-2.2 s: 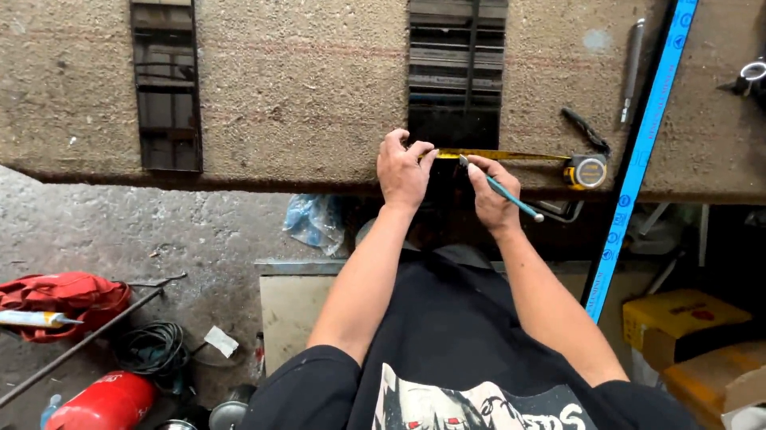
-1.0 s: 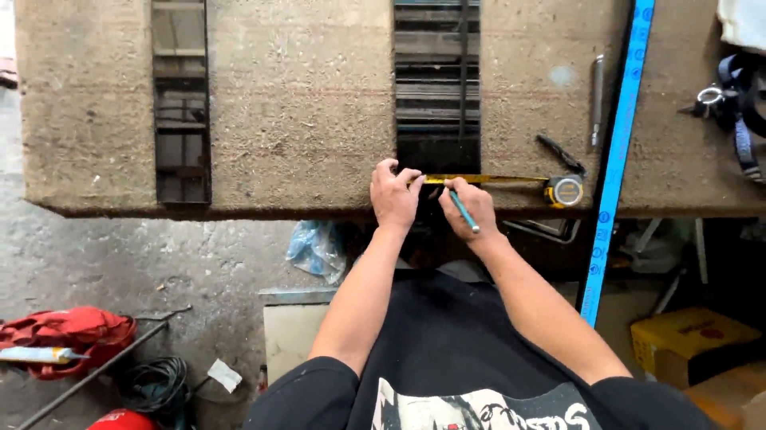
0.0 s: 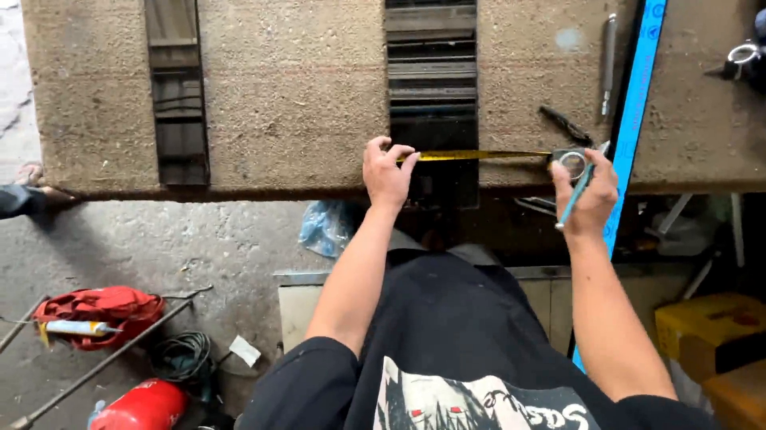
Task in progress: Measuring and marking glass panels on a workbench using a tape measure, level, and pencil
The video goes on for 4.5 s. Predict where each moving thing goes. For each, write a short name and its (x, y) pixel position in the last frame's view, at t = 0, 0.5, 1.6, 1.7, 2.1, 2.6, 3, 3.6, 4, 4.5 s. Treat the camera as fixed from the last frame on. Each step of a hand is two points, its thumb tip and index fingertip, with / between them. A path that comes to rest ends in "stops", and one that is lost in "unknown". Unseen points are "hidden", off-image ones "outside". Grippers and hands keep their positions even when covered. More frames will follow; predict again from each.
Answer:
yellow and black tape measure: (571, 165) (565, 162) (731, 87) (730, 85) (717, 98) stops
teal-handled glass cutter: (579, 189) (565, 173) (706, 85) (702, 79) (658, 80) stops
long blue straightedge level: (627, 131) (627, 131) (627, 131) (627, 131) (625, 99) (563, 52) (460, 79) (494, 97) (513, 106) (446, 81)
right hand: (557, 166)/(587, 151) (545, 170)/(575, 139) (751, 96)/(743, 29) (753, 92)/(751, 19) (594, 175)/(633, 173) (527, 254)/(554, 252) (453, 292)/(479, 292) unknown

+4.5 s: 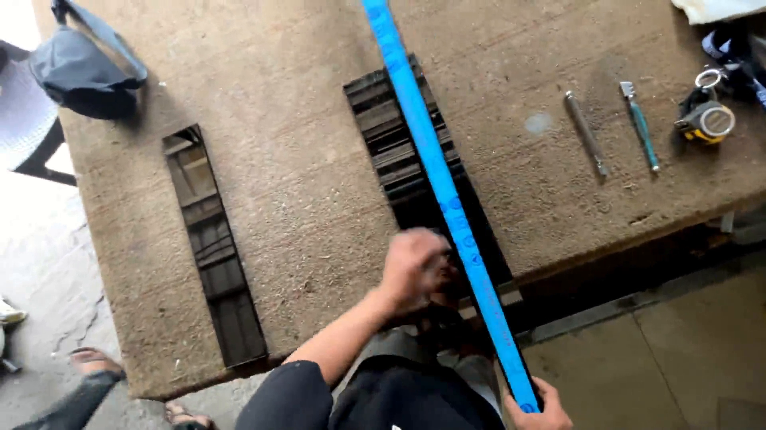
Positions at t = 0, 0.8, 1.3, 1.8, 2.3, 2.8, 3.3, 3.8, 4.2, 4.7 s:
long blue straightedge level: (443, 185) (421, 167) (423, 170) (415, 176) (414, 177) (418, 180) (423, 195) stops
left hand: (440, 253)/(449, 247) (429, 146)/(400, 114) (442, 176)/(416, 140) (435, 183)/(408, 149) stops
right hand: (507, 389)/(534, 379) (476, 355)/(500, 345) (487, 382)/(509, 369) (484, 382)/(508, 366) (482, 380)/(506, 362) (482, 385)/(504, 361) (489, 319)/(487, 320) stops

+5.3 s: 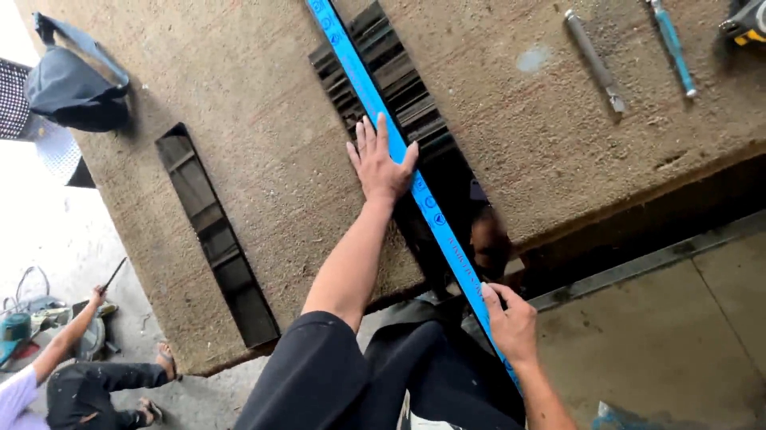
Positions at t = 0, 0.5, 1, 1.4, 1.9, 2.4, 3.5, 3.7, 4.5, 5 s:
grey metal glass cutter: (595, 62) (595, 62) (596, 57) (463, 193) (459, 226) (494, 233) (503, 255) (552, 270) (513, 326) (511, 328)
long blue straightedge level: (405, 158) (405, 162) (396, 153) (378, 187) (378, 187) (378, 187) (378, 187) (378, 187) (394, 165) (396, 163)
left hand: (416, 146)/(380, 114) (415, 147)/(380, 116) (412, 139)/(381, 114) (443, 136)/(459, 133) (458, 164)/(458, 166) (447, 149)/(449, 142) (588, 292)/(578, 276) (563, 282)/(561, 227) (411, 178)/(369, 107) (412, 183)/(371, 107)
right hand: (486, 289)/(485, 289) (489, 288)/(496, 293) (598, 73)/(613, 68) (483, 212)/(470, 217) (458, 247)/(447, 247) (475, 251)/(467, 246) (509, 254)/(506, 253) (512, 253)/(506, 254) (494, 311)/(494, 304) (495, 316)/(495, 306)

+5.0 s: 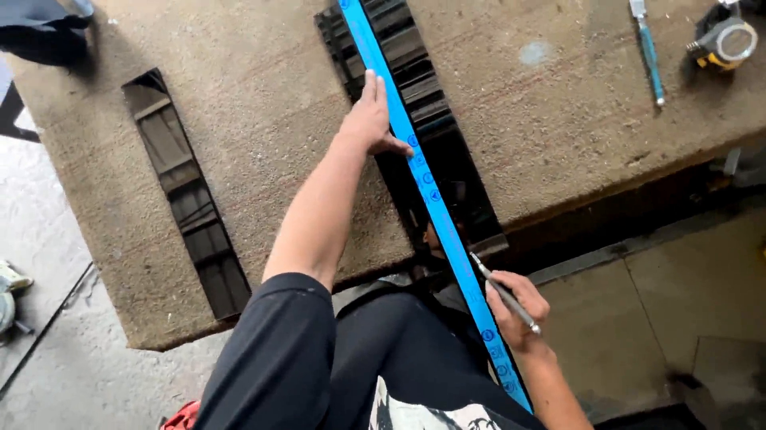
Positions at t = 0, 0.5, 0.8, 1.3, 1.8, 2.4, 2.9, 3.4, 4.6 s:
teal-handled glass cutter: (649, 54) (649, 54) (649, 54) (649, 54) (649, 54) (649, 54) (649, 54) (649, 54) (690, 56)
grey metal glass cutter: (506, 295) (456, 206) (405, 75) (386, 15) (380, 3) (438, 123) (490, 170) (553, 225) (581, 101)
long blue straightedge level: (406, 134) (406, 136) (396, 109) (381, 103) (379, 105) (384, 106) (399, 133) (397, 139) (507, 62)
left hand: (411, 159)/(377, 78) (416, 161)/(383, 83) (400, 114)/(386, 74) (384, 106)/(381, 71) (387, 106)/(381, 72) (381, 99)/(378, 69) (409, 158)/(377, 74) (555, 208)/(530, 229) (539, 86)/(499, 83)
right hand: (490, 285)/(491, 276) (441, 190)/(442, 180) (385, 68)/(393, 54) outside outside (413, 110)/(409, 110) (522, 349)/(516, 333) (552, 236)/(555, 237) (692, 57)/(672, 53)

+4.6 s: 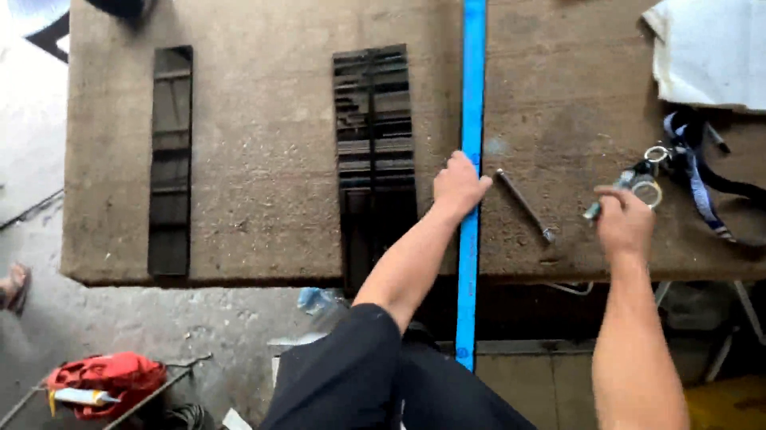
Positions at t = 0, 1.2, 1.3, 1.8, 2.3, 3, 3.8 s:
teal-handled glass cutter: (607, 198) (400, 331) (420, 326) (429, 312) (429, 315) (434, 310) (429, 308)
long blue straightedge level: (472, 149) (469, 226) stops
left hand: (490, 178)/(460, 163) (343, 325)/(345, 318) (335, 306)/(336, 303) (356, 299)/(371, 265) (355, 301)/(374, 260) stops
right hand: (606, 200)/(594, 190) (415, 326)/(405, 328) (432, 321)/(428, 320) (448, 312)/(434, 306) (446, 312)/(432, 307) (451, 306)/(436, 303) (448, 306)/(433, 302)

